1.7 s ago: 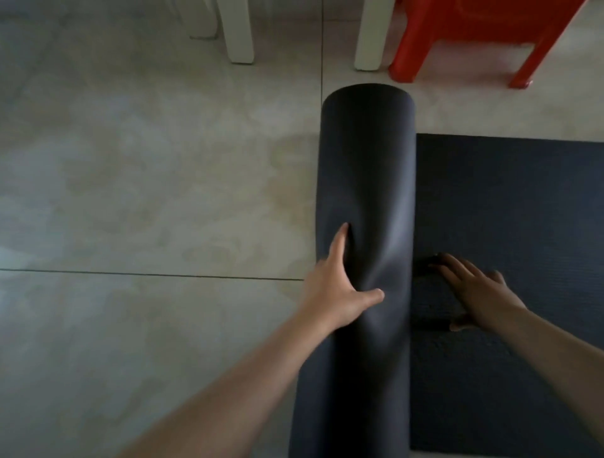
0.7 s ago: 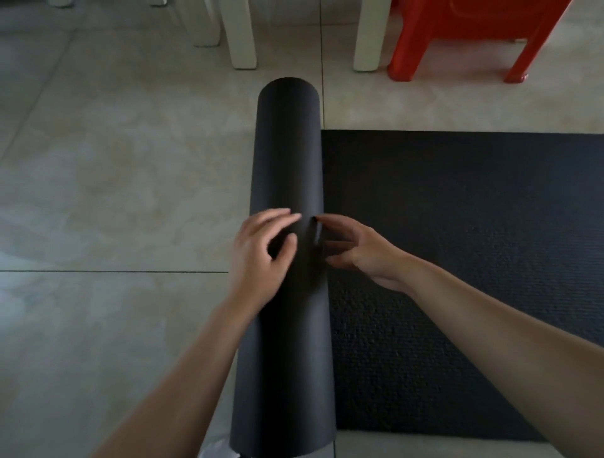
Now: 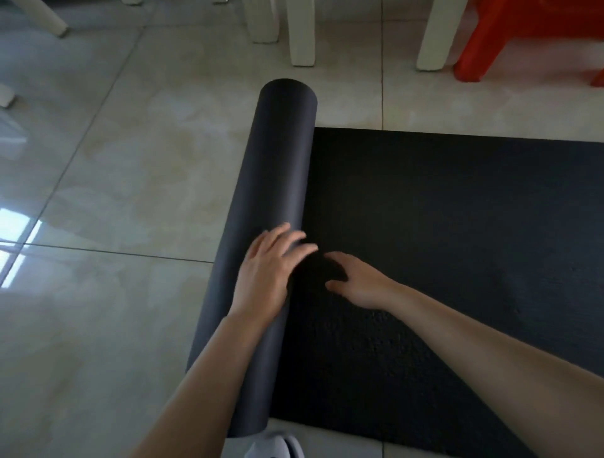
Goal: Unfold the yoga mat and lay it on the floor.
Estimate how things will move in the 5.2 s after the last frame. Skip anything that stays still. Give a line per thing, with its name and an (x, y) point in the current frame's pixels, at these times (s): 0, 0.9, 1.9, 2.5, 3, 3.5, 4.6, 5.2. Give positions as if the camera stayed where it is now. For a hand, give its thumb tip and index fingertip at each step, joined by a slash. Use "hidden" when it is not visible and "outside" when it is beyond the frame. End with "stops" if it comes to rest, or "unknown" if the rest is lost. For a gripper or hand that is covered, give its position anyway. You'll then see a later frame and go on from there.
black yoga mat: (387, 274) (350, 259) (255, 246) (275, 243) (275, 243) (478, 290) (450, 284) outside
left hand: (285, 263)/(310, 244) (183, 263)/(179, 224) (117, 271)/(96, 244) (170, 257)/(160, 230) (365, 335)/(373, 299) (401, 442)/(424, 375) (416, 371)/(415, 300) (415, 295)/(404, 277)
right hand: (323, 282)/(322, 250) (330, 326)/(324, 266) (210, 297)/(190, 247) (237, 279)/(226, 234) (389, 363)/(384, 299) (473, 435)/(444, 373) (473, 384)/(483, 306) (504, 352)/(506, 315)

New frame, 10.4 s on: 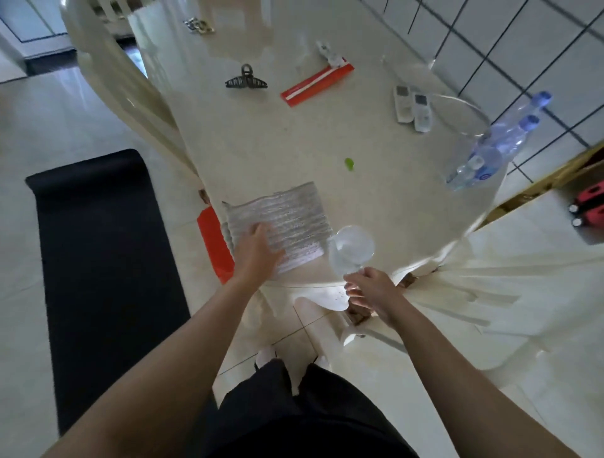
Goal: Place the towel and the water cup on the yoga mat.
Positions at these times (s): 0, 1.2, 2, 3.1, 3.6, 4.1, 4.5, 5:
folded gray towel: (278, 229) (287, 242) outside outside outside outside outside outside
clear water cup: (351, 251) (356, 273) outside outside outside outside outside outside
left hand: (282, 248)/(267, 229) (276, 255)/(273, 249) outside outside outside outside outside outside
right hand: (344, 278)/(348, 280) (346, 293)/(342, 306) outside outside outside outside outside outside

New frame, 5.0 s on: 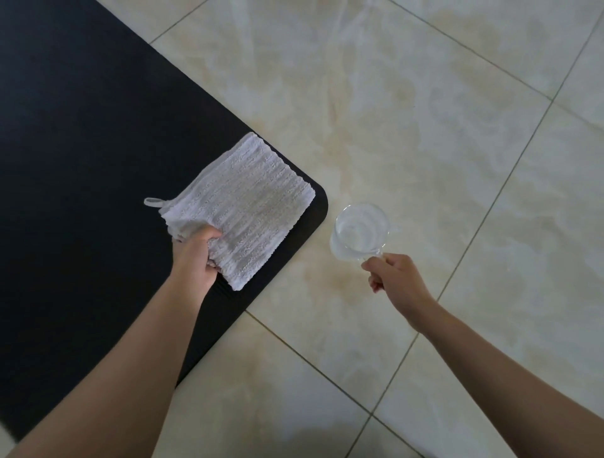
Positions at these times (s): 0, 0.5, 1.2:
left hand: (227, 234)/(215, 219) (237, 248)/(226, 222) (210, 331)/(197, 297)
right hand: (364, 263)/(372, 277) (355, 266)/(361, 278) (266, 285)/(265, 285)

